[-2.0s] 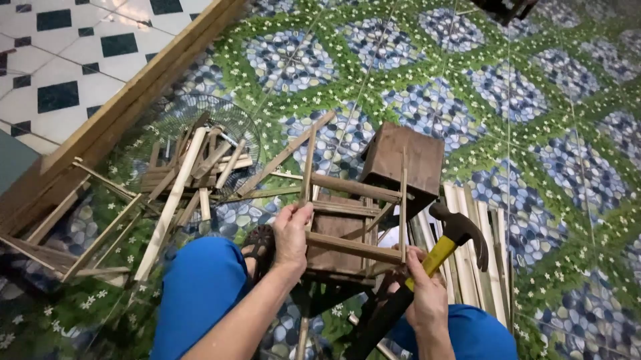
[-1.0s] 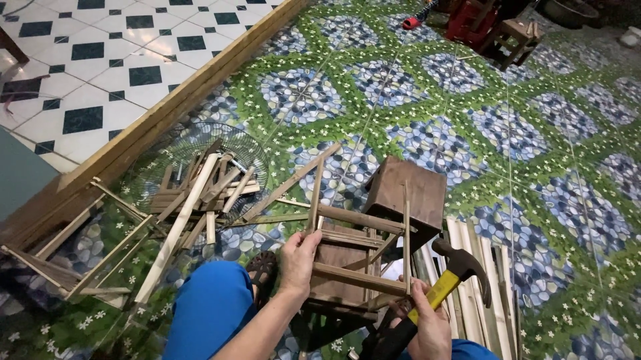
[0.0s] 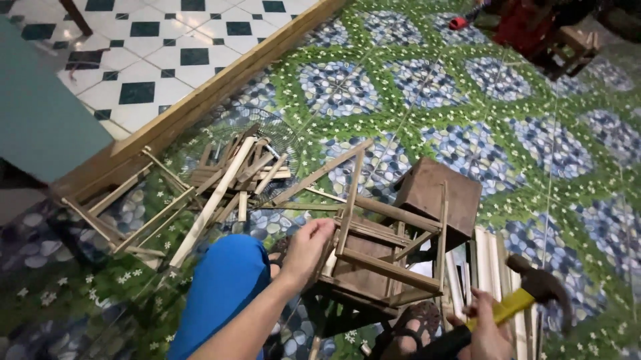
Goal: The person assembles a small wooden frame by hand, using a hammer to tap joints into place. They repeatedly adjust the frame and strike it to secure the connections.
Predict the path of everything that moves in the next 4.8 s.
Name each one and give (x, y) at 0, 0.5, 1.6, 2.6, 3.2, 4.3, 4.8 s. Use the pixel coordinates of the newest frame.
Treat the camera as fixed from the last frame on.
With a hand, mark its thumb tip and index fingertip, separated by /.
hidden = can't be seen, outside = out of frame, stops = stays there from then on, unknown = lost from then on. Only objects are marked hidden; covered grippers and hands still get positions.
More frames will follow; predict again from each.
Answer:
claw hammer with yellow and black handle: (498, 314) (464, 310) (464, 297) (449, 308) (447, 305) (470, 308) (466, 283)
left hand: (330, 225)/(336, 227) (343, 251)/(340, 231) (346, 245)/(337, 227) (332, 249)/(328, 262) (330, 249)/(326, 256) (390, 245)/(382, 215) (411, 234)/(411, 223)
right hand: (484, 292)/(470, 292) (438, 297)/(431, 302) (444, 283)/(443, 279) (444, 284)/(433, 281) (444, 287)/(436, 279) (457, 293)/(445, 287) (454, 276)/(463, 271)

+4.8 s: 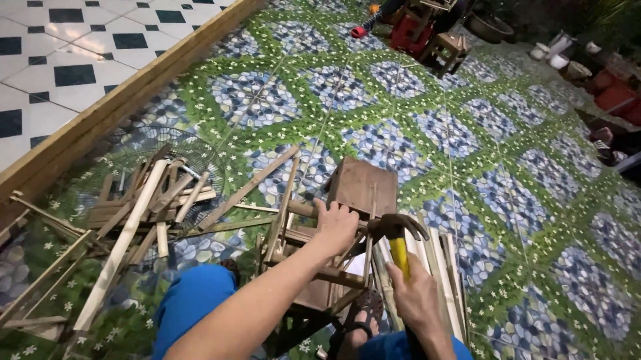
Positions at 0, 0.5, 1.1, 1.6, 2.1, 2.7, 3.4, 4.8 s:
claw hammer with yellow and black handle: (403, 269) (395, 259) (394, 258) (404, 257) (405, 270) (402, 271) (415, 274) (413, 272)
left hand: (350, 233)/(349, 222) (357, 224)/(354, 218) (353, 221)/(352, 218) (347, 222)/(352, 216) (350, 226)/(355, 212) (354, 226)/(357, 211) (354, 222)/(357, 193) (293, 199)/(295, 196)
right hand: (392, 265)/(398, 258) (384, 258)/(390, 246) (384, 258)/(390, 245) (391, 254)/(393, 244) (403, 255)/(392, 256) (401, 259)/(391, 258) (412, 266)/(402, 266) (408, 262)/(401, 258)

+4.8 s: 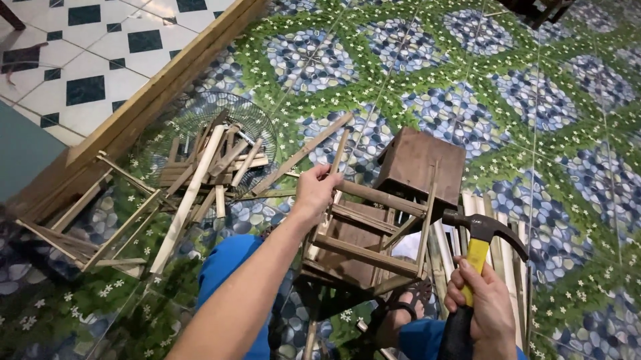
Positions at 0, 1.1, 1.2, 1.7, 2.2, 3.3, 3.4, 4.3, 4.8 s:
claw hammer with yellow and black handle: (472, 275) (421, 263) (415, 256) (413, 234) (410, 233) (474, 282) (468, 277) (499, 321) (506, 322)
small wooden frame with crossbars: (373, 226) (371, 233) (372, 233) (372, 232) (375, 229) (397, 228) (397, 232) (391, 226) (396, 220)
left hand: (338, 178)/(340, 175) (340, 172)/(325, 169) (342, 173)/(325, 168) (338, 175)/(331, 168) (334, 176)/(324, 171) (336, 234)/(331, 222) (343, 243)/(347, 236) (429, 269)/(414, 255) (427, 267)/(419, 251)
right hand: (466, 263)/(458, 257) (411, 251)/(403, 244) (408, 245)/(410, 241) (401, 240)/(405, 234) (402, 233)/(400, 224) (461, 265)/(455, 254) (459, 264)/(455, 260) (500, 302)/(486, 292) (505, 305)/(492, 298)

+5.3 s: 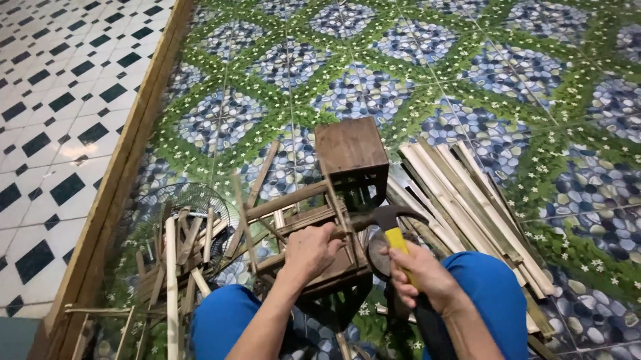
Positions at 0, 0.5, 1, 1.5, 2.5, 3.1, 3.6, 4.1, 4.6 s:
claw hammer with yellow and black handle: (404, 258) (412, 252) (403, 250) (369, 260) hidden hidden (420, 251) (426, 257) (422, 249)
small wooden frame with crossbars: (292, 222) (296, 222) (290, 230) (278, 232) (294, 228) (288, 231) stops
left hand: (337, 243)/(326, 238) (341, 243)/(329, 237) (228, 234)/(225, 232) (221, 236)/(227, 233) (247, 250)/(240, 238) (240, 254)/(232, 241) (276, 259)/(266, 242) (309, 257)/(306, 241) (234, 236)/(222, 223)
right hand: (394, 249)/(381, 252) (404, 240)/(389, 241) (394, 242)/(385, 239) (358, 255)/(352, 252) unknown

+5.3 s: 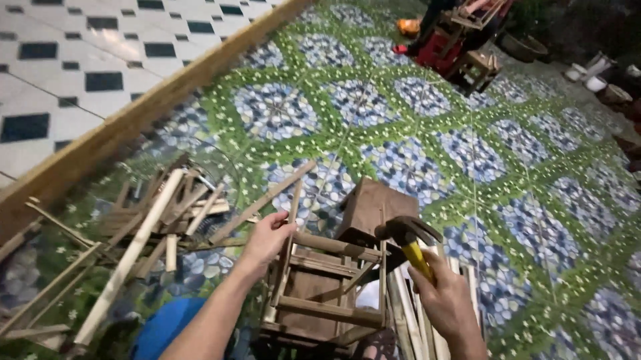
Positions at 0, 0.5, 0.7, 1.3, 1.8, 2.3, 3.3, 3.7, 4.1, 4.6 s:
claw hammer with yellow and black handle: (426, 272) (417, 283) (415, 283) (418, 287) (408, 289) (413, 288) (410, 291) (403, 287) (409, 286) (462, 291)
small wooden frame with crossbars: (330, 274) (328, 272) (328, 269) (319, 276) (321, 276) (322, 277) (321, 280) (320, 279) (317, 275) (333, 272)
left hand: (294, 227)/(292, 217) (299, 232)/(288, 213) (300, 231)/(285, 208) (331, 244)/(347, 223) (345, 250)/(344, 249) (348, 249)/(344, 250) (352, 247)/(346, 252) (349, 246)/(345, 249) (354, 250)/(349, 251) (376, 259)/(376, 251)
right hand: (414, 271)/(418, 252) (409, 289)/(418, 270) (407, 289)/(415, 271) (408, 291)/(418, 271) (399, 294)/(406, 275) (401, 292)/(408, 272) (399, 294)/(407, 277) (397, 294)/(405, 276) (397, 291)/(404, 275) (459, 288)/(453, 276)

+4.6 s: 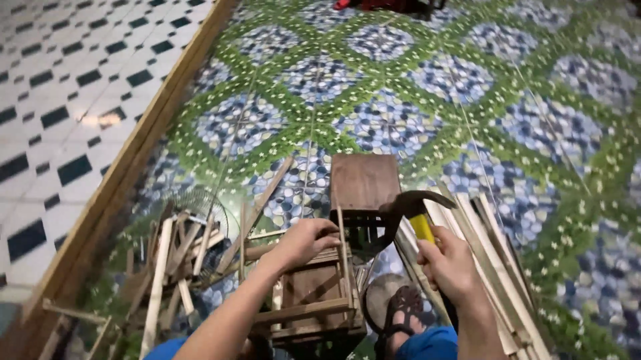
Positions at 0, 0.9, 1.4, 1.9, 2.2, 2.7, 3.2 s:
claw hammer with yellow and black handle: (429, 246) (391, 270) (391, 273) (436, 294) (441, 327) outside outside
left hand: (335, 243)/(336, 234) (337, 238)/(330, 245) (338, 239)/(333, 244) (226, 233)/(222, 221) (217, 311)/(212, 289) (260, 335)/(238, 311) (256, 338)/(245, 324)
right hand: (423, 245)/(419, 233) (384, 258)/(375, 256) (383, 261)/(375, 261) (436, 283)/(423, 277) (442, 314)/(426, 305) outside (408, 351)/(403, 344)

